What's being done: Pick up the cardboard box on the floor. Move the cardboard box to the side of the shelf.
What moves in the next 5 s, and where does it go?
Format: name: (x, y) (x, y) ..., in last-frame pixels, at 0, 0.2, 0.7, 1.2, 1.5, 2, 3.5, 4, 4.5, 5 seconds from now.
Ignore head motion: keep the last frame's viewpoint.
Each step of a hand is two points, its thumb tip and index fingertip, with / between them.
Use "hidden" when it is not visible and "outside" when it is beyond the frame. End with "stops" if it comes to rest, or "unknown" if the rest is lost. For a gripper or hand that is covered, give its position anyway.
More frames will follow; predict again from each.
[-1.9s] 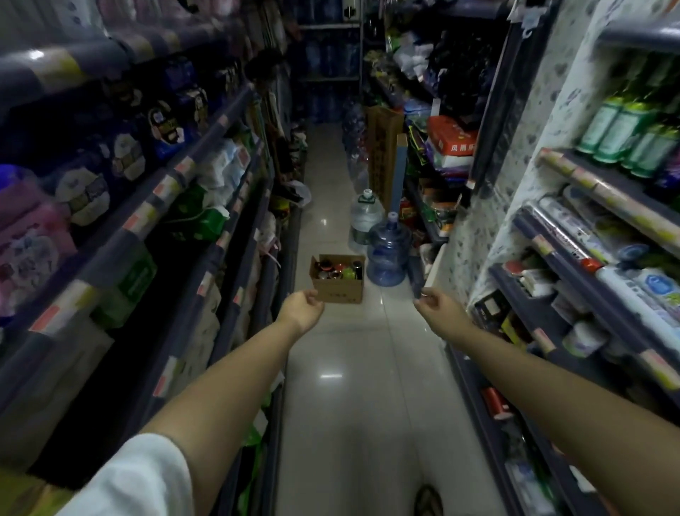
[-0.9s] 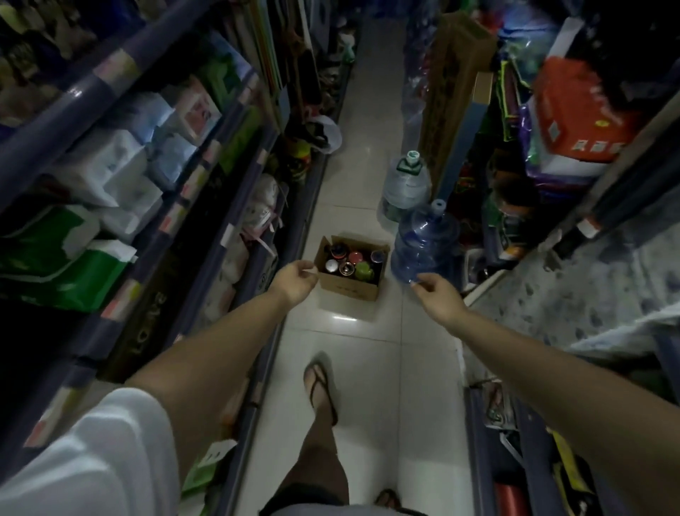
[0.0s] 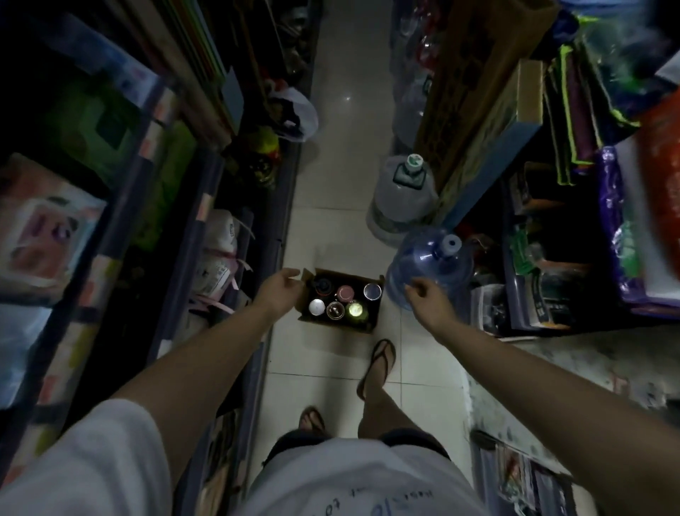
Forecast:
open cardboard box: (342, 300) (342, 300) (342, 300) (342, 300) (347, 306) (347, 306) (399, 241) (481, 429) outside outside
lime green sport bottle: (357, 312) (357, 312) (357, 312) (357, 312) (357, 312) (356, 310) (431, 252) (501, 504) outside outside
dark navy thermos: (372, 291) (372, 291) (372, 291) (372, 291) (372, 291) (372, 292) (481, 237) outside outside outside
red thermos with black label: (345, 293) (345, 293) (345, 293) (345, 293) (345, 293) (345, 291) (421, 197) (544, 427) outside outside
gold thermos: (336, 311) (336, 311) (336, 311) (336, 311) (336, 311) (335, 308) (380, 225) (464, 423) outside outside
clear bottle with silver lid: (317, 307) (317, 307) (317, 307) (317, 307) (317, 307) (317, 305) (336, 204) (431, 361) outside outside
clear bottle with black and orange lid: (323, 286) (323, 286) (323, 286) (323, 286) (323, 286) (321, 286) (368, 172) (499, 342) outside outside
left hand: (302, 285)/(298, 273) (317, 265)/(309, 261) (314, 262)/(314, 251) (304, 282)/(298, 269) (311, 288)/(302, 272) (300, 289)/(297, 270) (310, 158)/(321, 111) (436, 278)/(492, 242) outside unknown
right hand: (405, 286)/(410, 282) (413, 268)/(415, 267) (392, 272)/(395, 272) (373, 298)/(386, 292) (370, 301)/(382, 289) (377, 307)/(393, 292) (535, 284)/(571, 251) outside unknown

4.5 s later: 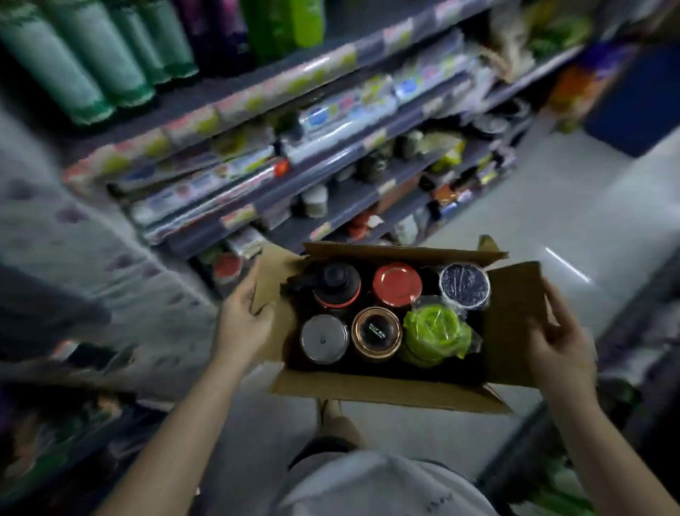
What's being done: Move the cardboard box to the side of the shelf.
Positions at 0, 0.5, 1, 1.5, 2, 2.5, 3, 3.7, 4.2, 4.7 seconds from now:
open cardboard box: (395, 325) (491, 271) (569, 246) (676, 189) outside (650, 76) (618, 97) (572, 259) (476, 316) (393, 367)
lime green sport bottle: (435, 333) (520, 314) (594, 300) outside outside (661, 96) (590, 104) (523, 240) (439, 295) (373, 346)
dark navy thermos: (463, 286) (580, 290) (658, 270) outside outside (679, 65) (559, 83) (472, 231) (390, 298) (342, 349)
red thermos with black label: (397, 285) (520, 257) (592, 252) outside outside (628, 76) (556, 114) (496, 281) (421, 348) (365, 383)
gold thermos: (376, 333) (472, 273) (540, 252) (642, 201) outside (641, 82) (632, 98) (598, 259) (501, 315) (402, 367)
clear bottle with silver lid: (324, 339) (425, 252) (499, 228) (591, 182) (629, 120) (599, 98) (630, 130) (619, 307) (527, 359) (426, 393)
clear bottle with black and orange lid: (336, 285) (464, 235) (540, 226) (622, 175) (653, 115) (578, 90) (554, 148) (527, 341) (462, 404) (394, 422)
left hand: (271, 303)/(264, 259) (418, 192)/(438, 156) (499, 170)/(528, 134) (587, 131)/(607, 99) (623, 78)/(642, 46) (562, 87)/(552, 59) (590, 172)/(562, 161) (610, 382)/(602, 419) (540, 439)/(535, 495) (449, 447)/(438, 483)
right hand: (534, 323)/(543, 278) (629, 359)/outside outside outside outside outside (593, 62)/(581, 41) (483, 188)/(459, 182) (388, 246)/(360, 250) (340, 314)/(318, 321)

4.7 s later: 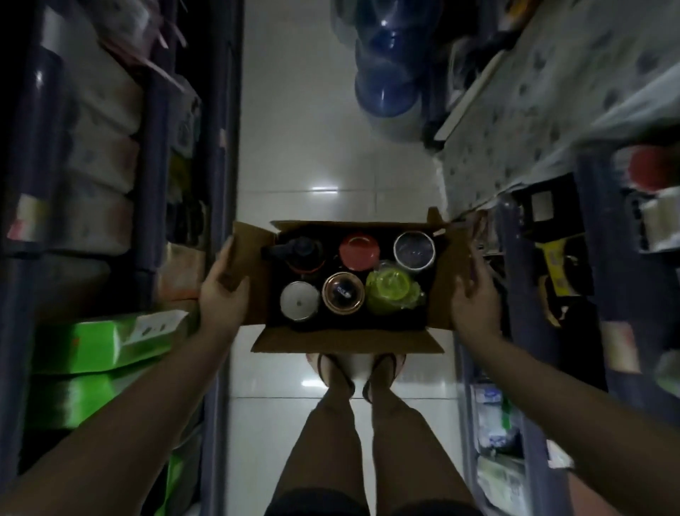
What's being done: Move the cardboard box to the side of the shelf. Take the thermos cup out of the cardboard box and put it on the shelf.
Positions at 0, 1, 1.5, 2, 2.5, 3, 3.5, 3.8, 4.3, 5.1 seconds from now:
open cardboard box: (351, 285) (345, 275) stops
lime green sport bottle: (391, 288) (370, 279) (368, 280) (366, 281) (370, 285) (362, 271) (445, 203) hidden hidden hidden
dark navy thermos: (413, 251) (377, 258) (377, 256) (377, 257) (377, 257) (403, 243) (657, 177) hidden hidden hidden
red thermos with black label: (359, 253) (352, 261) (346, 264) stops
clear bottle with silver lid: (300, 301) (322, 284) stops
clear bottle with black and orange lid: (304, 254) (322, 262) (318, 263) (318, 263) (318, 263) (318, 263) hidden hidden hidden hidden
left hand: (242, 282)/(226, 244) (293, 276)/(285, 255) (310, 272)/(300, 257) (371, 286)/(359, 266) (371, 296)/(363, 269) (367, 285)/(358, 257) (454, 259)/(458, 134) unknown
right hand: (461, 277)/(471, 242) (399, 273)/(403, 255) (398, 276)/(409, 255) (372, 264)/(383, 244) (371, 267)/(380, 245) (392, 254)/(409, 232) (609, 218)/outside unknown

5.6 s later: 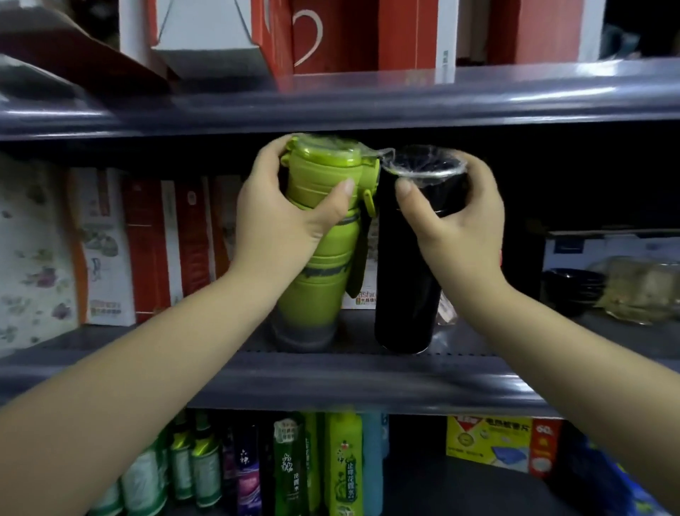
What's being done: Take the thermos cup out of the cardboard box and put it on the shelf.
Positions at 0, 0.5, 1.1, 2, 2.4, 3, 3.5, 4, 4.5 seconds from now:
lime green sport bottle: (319, 245) (394, 246) (402, 251) (414, 241) stops
dark navy thermos: (412, 253) (471, 260) (474, 258) (486, 256) stops
left hand: (351, 178)/(309, 145) (421, 152)/(374, 158) (427, 201)/(389, 188) (363, 308)/(339, 282) outside unknown
right hand: (403, 179)/(431, 157) (465, 167)/(467, 176) (476, 172)/(470, 181) (498, 295)/(483, 268) outside unknown

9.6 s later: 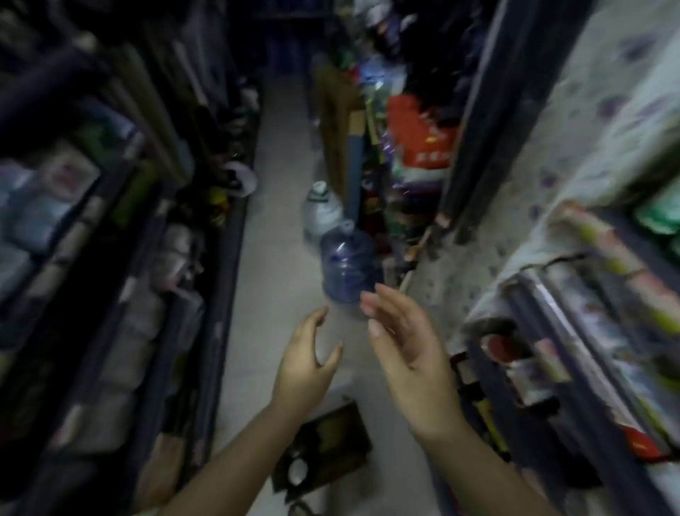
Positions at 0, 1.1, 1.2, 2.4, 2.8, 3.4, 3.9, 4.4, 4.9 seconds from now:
clear bottle with silver lid: (297, 471) (297, 471) (297, 471) (295, 433) (301, 330) (546, 155) hidden hidden outside
clear bottle with black and orange lid: (305, 440) (305, 440) (305, 440) (324, 402) (369, 310) outside hidden hidden hidden
left hand: (344, 340)/(326, 310) (296, 455)/(286, 444) (298, 464)/(288, 453) (306, 442)/(293, 415) (316, 348)/(300, 305) (615, 28)/outside unknown
right hand: (367, 326)/(370, 288) (297, 436)/(297, 420) (298, 441)/(300, 426) (312, 410)/(323, 382) (357, 300)/(377, 273) unknown

